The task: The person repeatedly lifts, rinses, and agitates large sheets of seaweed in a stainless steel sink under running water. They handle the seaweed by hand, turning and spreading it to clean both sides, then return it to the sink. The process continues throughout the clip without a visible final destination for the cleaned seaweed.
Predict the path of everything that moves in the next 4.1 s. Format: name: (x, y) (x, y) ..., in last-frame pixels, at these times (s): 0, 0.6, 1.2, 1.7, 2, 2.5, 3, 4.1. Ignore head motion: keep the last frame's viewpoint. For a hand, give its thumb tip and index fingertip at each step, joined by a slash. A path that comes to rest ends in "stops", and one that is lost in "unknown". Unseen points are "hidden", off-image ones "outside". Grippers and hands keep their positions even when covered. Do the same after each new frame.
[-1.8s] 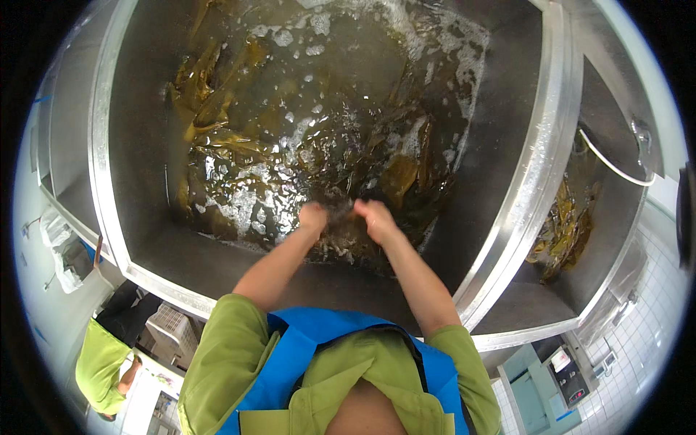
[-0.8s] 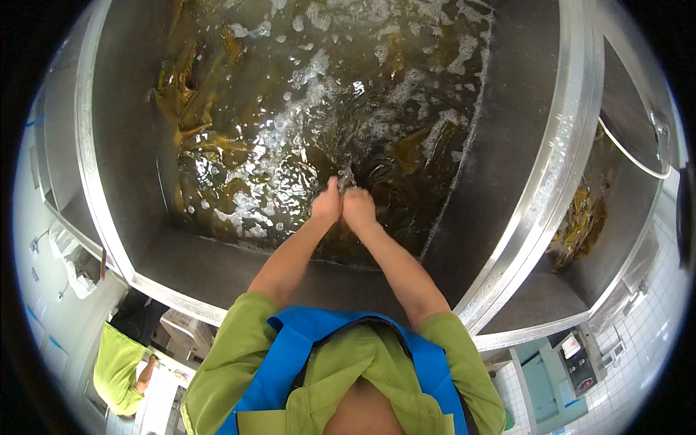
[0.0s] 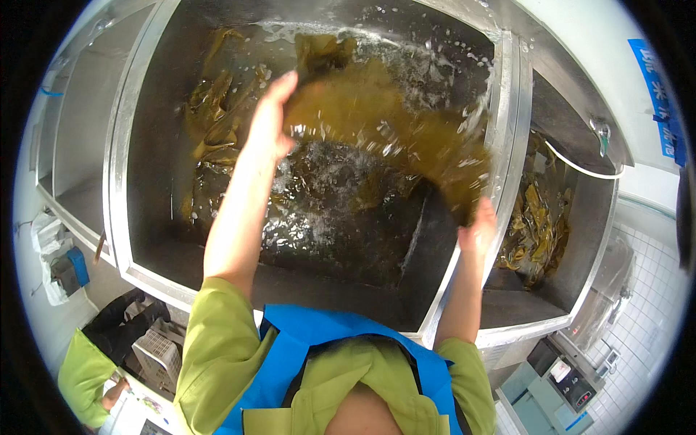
large olive-brown seaweed sheet: (381, 122) (332, 244) (335, 361) (448, 373) (420, 357) (416, 341) (435, 313) (436, 319)
left hand: (296, 86)/(303, 87) (343, 275)/(351, 256) (345, 374)/(341, 329) (358, 331)/(365, 311) (398, 333)/(404, 327) (379, 312)/(373, 313) (354, 301)/(351, 297) (423, 315)/(430, 296)
right hand: (475, 200)/(469, 195) (348, 230)/(342, 228) (347, 360)/(344, 344) (518, 415)/(502, 407) (439, 379)/(456, 324) (453, 360)/(447, 348) (497, 325)/(492, 315) (463, 318)/(447, 300)

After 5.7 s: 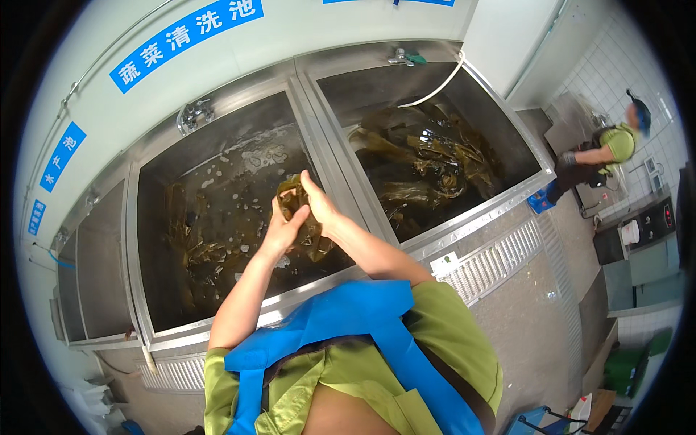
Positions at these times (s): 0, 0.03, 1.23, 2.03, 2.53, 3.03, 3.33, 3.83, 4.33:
large olive-brown seaweed sheet: (301, 212) (300, 219) (268, 230) (299, 247) (286, 201) (278, 176) (313, 230) (269, 194) (289, 150)
left hand: (302, 208)/(292, 191) (299, 209)/(293, 194) (260, 214)/(257, 226) (292, 274)/(292, 271) (253, 264)/(255, 266) (261, 272)/(264, 275) (265, 274)/(265, 275) (282, 213)/(287, 198) (243, 272)/(242, 267)
right hand: (302, 174)/(284, 195) (296, 180)/(281, 195) (260, 223)/(262, 235) (321, 278)/(325, 273) (300, 211)/(300, 209) (282, 172)/(287, 174) (327, 268)/(331, 266) (257, 175)/(260, 175) (284, 53)/(279, 58)

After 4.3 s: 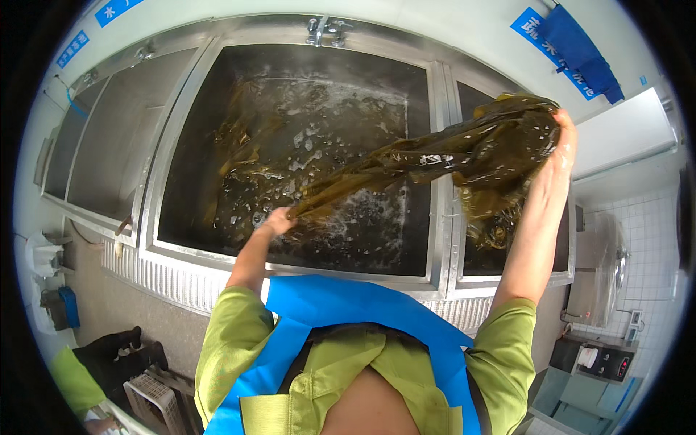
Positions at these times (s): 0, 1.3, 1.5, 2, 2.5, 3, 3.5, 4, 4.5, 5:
large olive-brown seaweed sheet: (457, 158) (333, 247) (336, 194) (499, 124) (445, 171) (493, 166) hidden hidden hidden hidden
large olive-brown seaweed sheet: hidden hidden hidden hidden hidden (303, 229) (395, 156) (386, 177) (359, 205) (382, 165)
left hand: (296, 220)/(294, 212) (308, 241)/(309, 242) (298, 166)/(295, 169) (510, 154)/(521, 148) (286, 186)/(281, 172) (345, 236)/(339, 246) (396, 148)/(394, 152) (345, 243)/(344, 233) (332, 216)/(333, 213) (350, 229)/(343, 221)
right hand: (548, 106)/(538, 101) (358, 246)/(359, 245) (374, 164)/(376, 169) (613, 133)/(612, 130) (440, 182)/(441, 158) (509, 166)/(513, 162) (381, 201)/(378, 202) (364, 203)/(375, 193) (371, 177)/(369, 190) (395, 121)/(400, 118)

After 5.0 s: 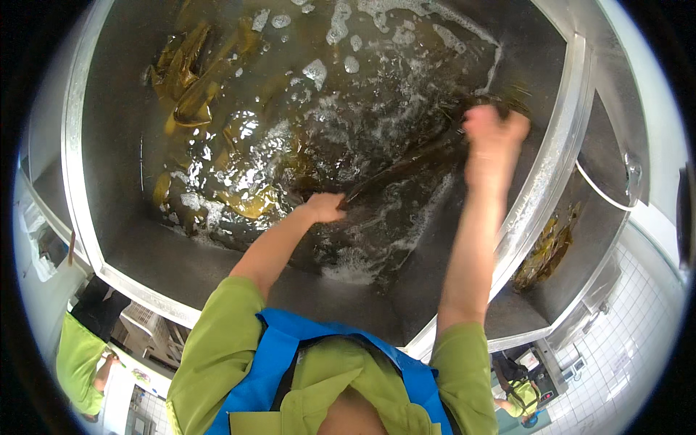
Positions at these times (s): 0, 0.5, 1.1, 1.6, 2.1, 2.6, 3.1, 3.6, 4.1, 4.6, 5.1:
large olive-brown seaweed sheet: (419, 161) (328, 218) (394, 147) (332, 195) (382, 120) (352, 139) (322, 213) (415, 321) (271, 360) (340, 401) (365, 388)
left hand: (344, 221)/(339, 195) (297, 221)/(294, 211) (337, 127)/(343, 118) (285, 216)/(282, 210) (311, 135)/(321, 123) (346, 144)/(332, 127) (309, 201)/(306, 206) (251, 188)/(248, 195) (260, 364)/(254, 360) outside/(265, 430) (392, 403)/(383, 372)
right hand: (477, 119)/(487, 109) (344, 239)/(349, 238) (438, 208)/(445, 202) (365, 205)/(373, 214) (438, 219)/(450, 209) (336, 205)/(348, 181) (336, 242)/(342, 244) (471, 403)/(466, 394) (363, 374)/(383, 345) (397, 433)/(357, 396) (420, 406)/(393, 398)

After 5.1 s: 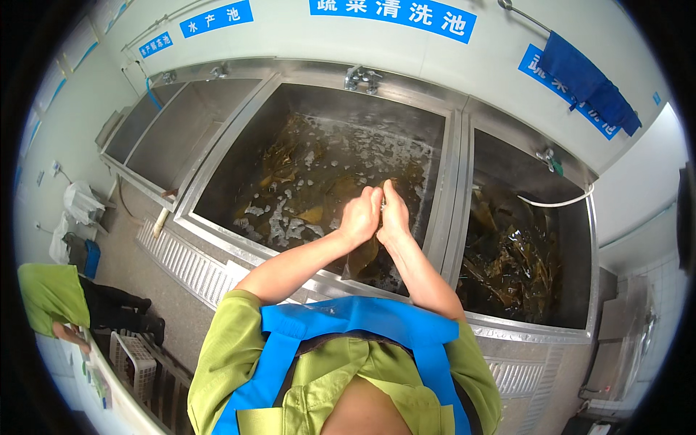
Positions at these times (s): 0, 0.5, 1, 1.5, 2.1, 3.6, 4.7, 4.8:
large olive-brown seaweed sheet: (368, 241) (379, 225) (389, 215) (373, 240) (340, 194) (360, 229) (354, 217) (349, 213)
left hand: (377, 193)/(372, 195) (350, 165)/(354, 171) (415, 193)/(400, 206) (389, 204)/(384, 184) (331, 146)/(333, 151) (352, 235)/(354, 232) (347, 203)/(340, 204) (339, 196)/(331, 199)
right hand: (389, 182)/(376, 185) (409, 188)/(391, 190) (406, 191)/(393, 195) (388, 192)/(375, 197) (369, 214)/(363, 212) (361, 240)/(355, 241) (362, 222)/(359, 226) (359, 217)/(356, 222)

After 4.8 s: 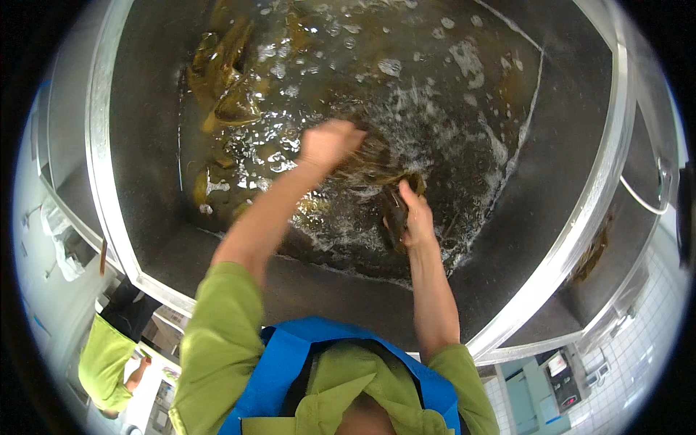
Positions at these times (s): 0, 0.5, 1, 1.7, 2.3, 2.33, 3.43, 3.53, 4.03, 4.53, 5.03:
large olive-brown seaweed sheet: (383, 174) (359, 217) (394, 149) (364, 163) (368, 178) (374, 188) (349, 179) (352, 178) (353, 189) (299, 179) (270, 174)
left hand: (360, 134)/(344, 136) (356, 220)/(355, 209) (371, 155)/(362, 148) (278, 117)/(264, 109) (325, 151)/(309, 139) (337, 163)/(322, 148) (338, 179)/(347, 162) (349, 189)/(359, 176) (328, 203)/(325, 195) (264, 199)/(260, 171) (247, 185)/(254, 158)
right hand: (404, 186)/(395, 186) (366, 246)/(371, 246) (408, 173)/(415, 179) (445, 176)/(446, 173) (438, 199)/(438, 198) (432, 198)/(430, 200) (380, 227)/(382, 222) (393, 216)/(396, 210) (407, 200)/(405, 193) (346, 211)/(348, 197) (419, 167)/(419, 156)

